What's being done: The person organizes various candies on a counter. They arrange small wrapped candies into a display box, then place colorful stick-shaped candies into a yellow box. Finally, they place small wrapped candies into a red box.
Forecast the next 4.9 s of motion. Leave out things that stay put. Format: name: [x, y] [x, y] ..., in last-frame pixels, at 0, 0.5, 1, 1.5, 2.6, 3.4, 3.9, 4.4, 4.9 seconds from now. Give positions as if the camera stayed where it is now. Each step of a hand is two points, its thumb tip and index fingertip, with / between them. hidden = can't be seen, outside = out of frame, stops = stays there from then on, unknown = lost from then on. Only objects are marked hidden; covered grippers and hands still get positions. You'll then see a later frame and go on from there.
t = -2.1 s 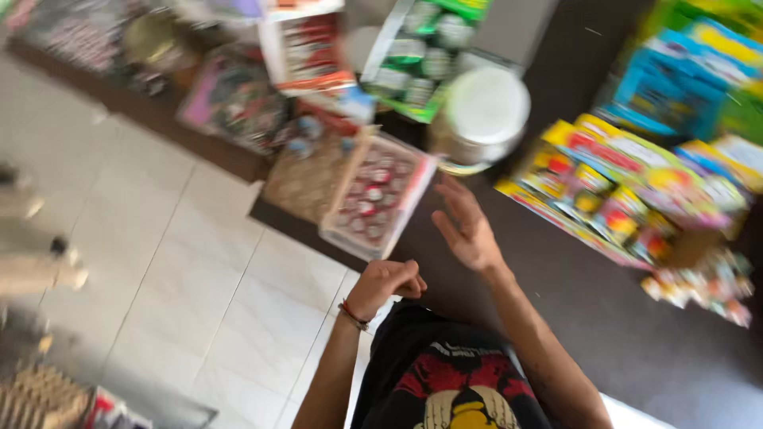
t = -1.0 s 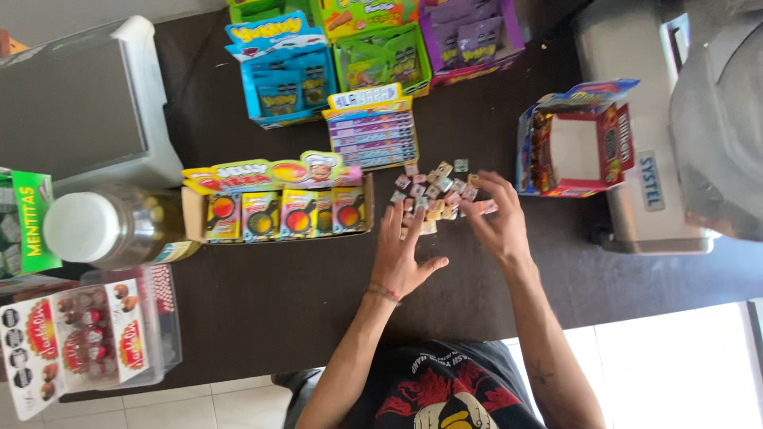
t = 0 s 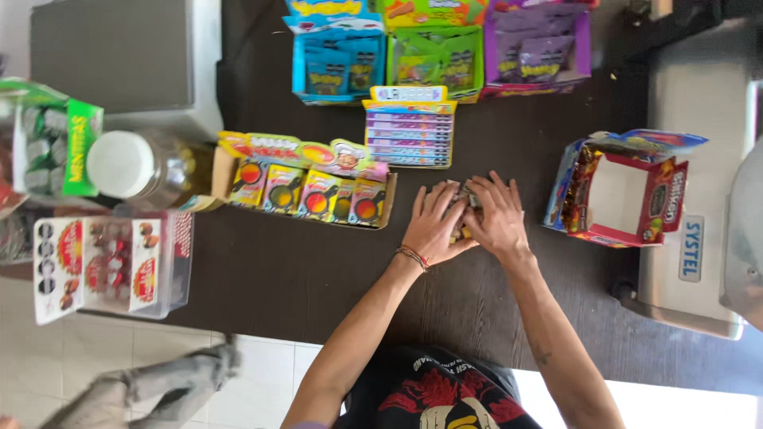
yellow La Yapa display box: [409, 131] [413, 129] [471, 123] [503, 120] stops
Jelly Pizza display box: [305, 185] [305, 185] [305, 185] [305, 185] [325, 125] [310, 122] stops
red jelly pizza packet: [317, 197] [317, 197] [317, 197] [317, 197] [317, 197] [317, 197] [313, 170] [309, 139] [310, 136]
left hand: [478, 240]/[470, 199] [438, 266]/[428, 232] [343, 256]/[344, 244] [261, 211]/[224, 210] [243, 146]/[239, 139] [282, 151]/[271, 141] [271, 156]/[256, 146] [299, 157]/[289, 133] [313, 154]/[285, 125]
right hand: [467, 211]/[467, 181] [443, 144]/[450, 131] [516, 134]/[515, 123] [363, 204]/[379, 177] [397, 139]/[402, 137] [315, 162]/[307, 135] [289, 156]/[291, 127] [332, 167]/[316, 131] [334, 165]/[347, 118]

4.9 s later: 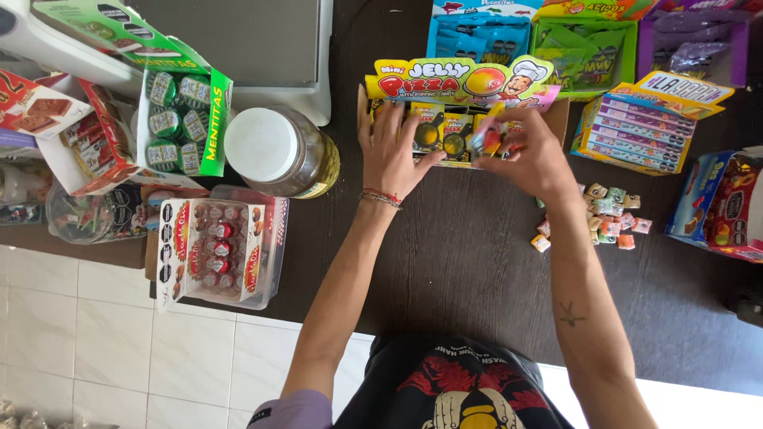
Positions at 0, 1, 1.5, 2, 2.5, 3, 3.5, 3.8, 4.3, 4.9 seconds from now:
Jelly Pizza display box: [459, 120] [459, 120] [459, 120] [459, 120] [459, 120] [459, 120] [459, 120] [459, 120] [459, 120] [447, 158]
red jelly pizza packet: [387, 120] [387, 120] [387, 120] [387, 120] [387, 121] [413, 130] [408, 140] [387, 123] [383, 99] [383, 99]
green jelly pizza packet: [426, 130] [377, 93] [424, 131] stops
red jelly pizza packet: [489, 136] [462, 130] stops
left hand: [446, 152]/[420, 118] [388, 122]/[363, 92] [412, 153]/[395, 122] [407, 136]/[383, 144] [387, 146]/[378, 120] [383, 150]/[401, 125] [427, 175]/[421, 136] [421, 160]/[396, 125] [394, 157]/[379, 138] [364, 201]/[376, 174]
right hand: [478, 166]/[500, 117] [444, 104]/[442, 91] [430, 127]/[440, 94] [460, 136]/[467, 116] [457, 159]/[469, 118] [420, 124]/[430, 112] [425, 145]/[425, 139] [462, 147]/[466, 123] [544, 138]/[555, 138] [529, 147]/[534, 137]

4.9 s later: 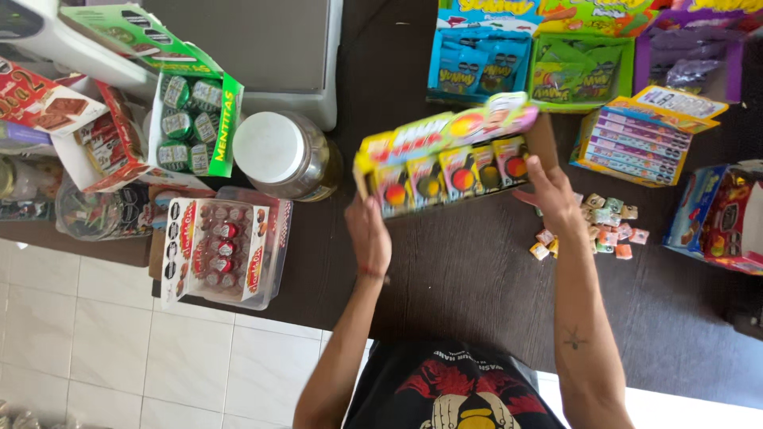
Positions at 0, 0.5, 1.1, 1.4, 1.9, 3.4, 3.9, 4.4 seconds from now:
Jelly Pizza display box: [451, 164] [398, 197] [375, 113] [376, 108] [382, 72] [383, 45] stops
blue Yummy display box: [479, 62] [479, 62] [479, 62] [466, 48] [465, 58] [477, 54] [485, 55] [485, 55]
left hand: [369, 203]/[381, 178] [387, 272]/[366, 258] [383, 197]/[355, 186] [381, 199]/[362, 182] [367, 141]/[345, 134] [473, 103]/[473, 100] [519, 126]/[532, 113] [553, 115]/[558, 114]
right hand: [530, 155]/[535, 146] [446, 139]/[448, 119] [436, 128]/[435, 124] [444, 99]/[451, 73] [454, 111]/[457, 97] [492, 49]/[523, 12] [626, 154]/[641, 144] [613, 192]/[619, 168]

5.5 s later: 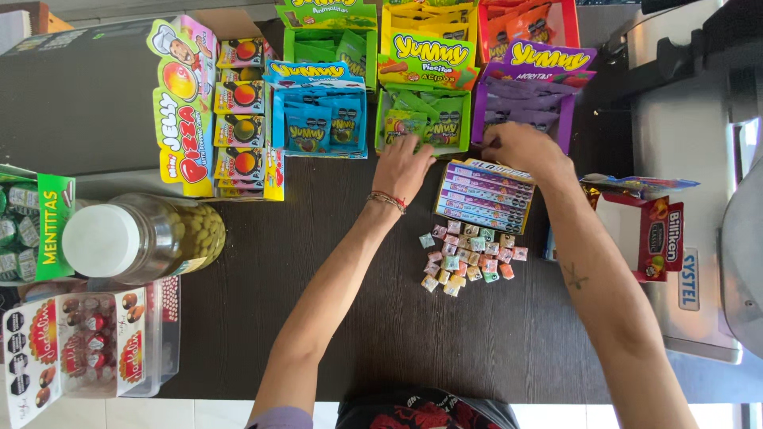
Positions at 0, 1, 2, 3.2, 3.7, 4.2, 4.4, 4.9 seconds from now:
Jelly Pizza display box: [227, 116] [227, 116] [227, 116] [227, 116] [227, 116] [227, 116] [212, 117] [216, 98]
green Yummy display box: [423, 118] [424, 124] [420, 125] [404, 123] stops
purple Yummy display box: [525, 111] [516, 126] [514, 123] [519, 119] [508, 115] stops
left hand: [433, 156]/[428, 154] [432, 98]/[412, 80] [424, 104]/[411, 81] [383, 156]/[374, 149] [359, 153]/[367, 137] [306, 194]/[293, 193] [270, 197]/[254, 202] [247, 171]/[247, 183]
right hand: [475, 154]/[480, 145] [486, 92]/[487, 72] [481, 101]/[463, 67] [534, 111]/[546, 83] [533, 108]/[533, 79] stops

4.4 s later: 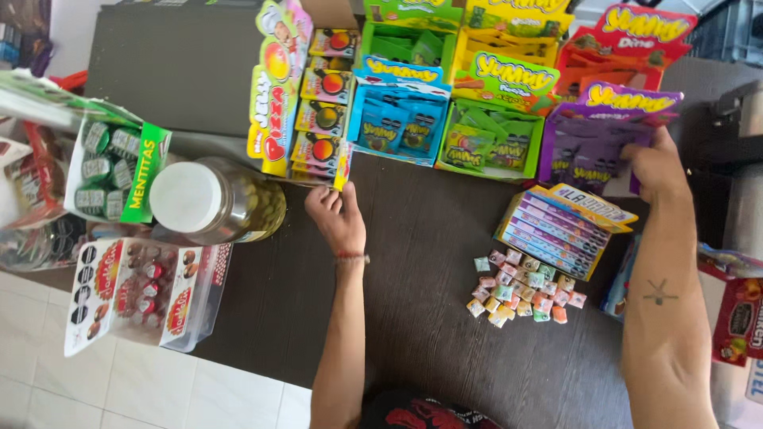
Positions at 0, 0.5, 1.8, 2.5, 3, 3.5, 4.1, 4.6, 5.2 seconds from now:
yellow La Yapa display box: [560, 230] [560, 230] [560, 230] [550, 245] [468, 242] [435, 262] [435, 259] [436, 253] [344, 222]
Jelly Pizza display box: [310, 98] [314, 79] [310, 98] stops
left hand: [347, 186]/[328, 187] [330, 156]/[325, 167] [477, 242]/[476, 223] [510, 236]/[507, 222] [427, 238]/[422, 219] [394, 257]/[394, 246] [388, 253]/[388, 243] [374, 260]/[381, 223] [281, 227]/[307, 231]
right hand: [623, 155]/[628, 123] [623, 150]/[627, 119] [638, 203]/[666, 183] [604, 252]/[597, 247] [522, 245]/[519, 233] [479, 252]/[489, 251] [483, 261]/[488, 277] [522, 267]/[511, 240] [385, 238]/[382, 213]

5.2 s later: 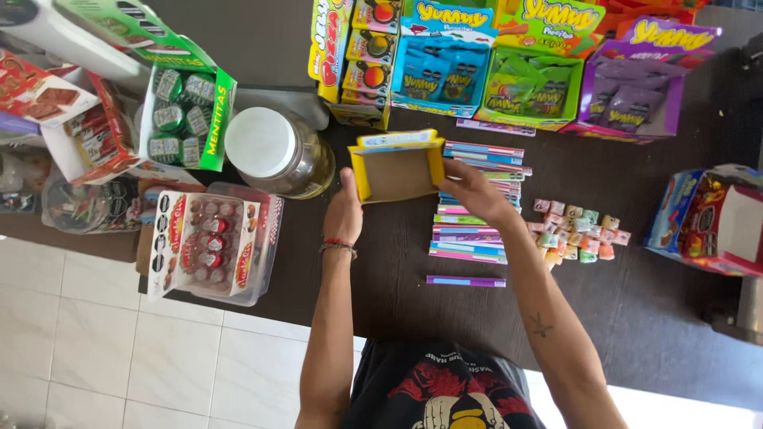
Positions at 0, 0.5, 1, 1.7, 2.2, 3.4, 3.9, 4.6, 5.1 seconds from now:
pile of small wrapped candies: [572, 232] [572, 232] [572, 232] [572, 232] [572, 232] [572, 232] [579, 231] [595, 204] [599, 191]
bunch of colorful candy sticks: [475, 205] [479, 203] [481, 203] [479, 199] [488, 191] [494, 175] stops
left hand: [343, 169]/[356, 182] [461, 301]/[473, 234] [478, 269]/[499, 209] [488, 269]/[483, 193] [492, 265]/[502, 193] [498, 212]/[516, 172] [537, 261]/[569, 204] [590, 232]/[599, 189] [609, 227]/[624, 196]
right hand: [437, 182]/[432, 159] [462, 203]/[476, 153] [528, 169]/[521, 151] [526, 223]/[515, 196] [479, 156]/[495, 128] [520, 163]/[501, 141] [552, 280]/[599, 212] [612, 199]/[612, 186] [617, 216]/[627, 195]

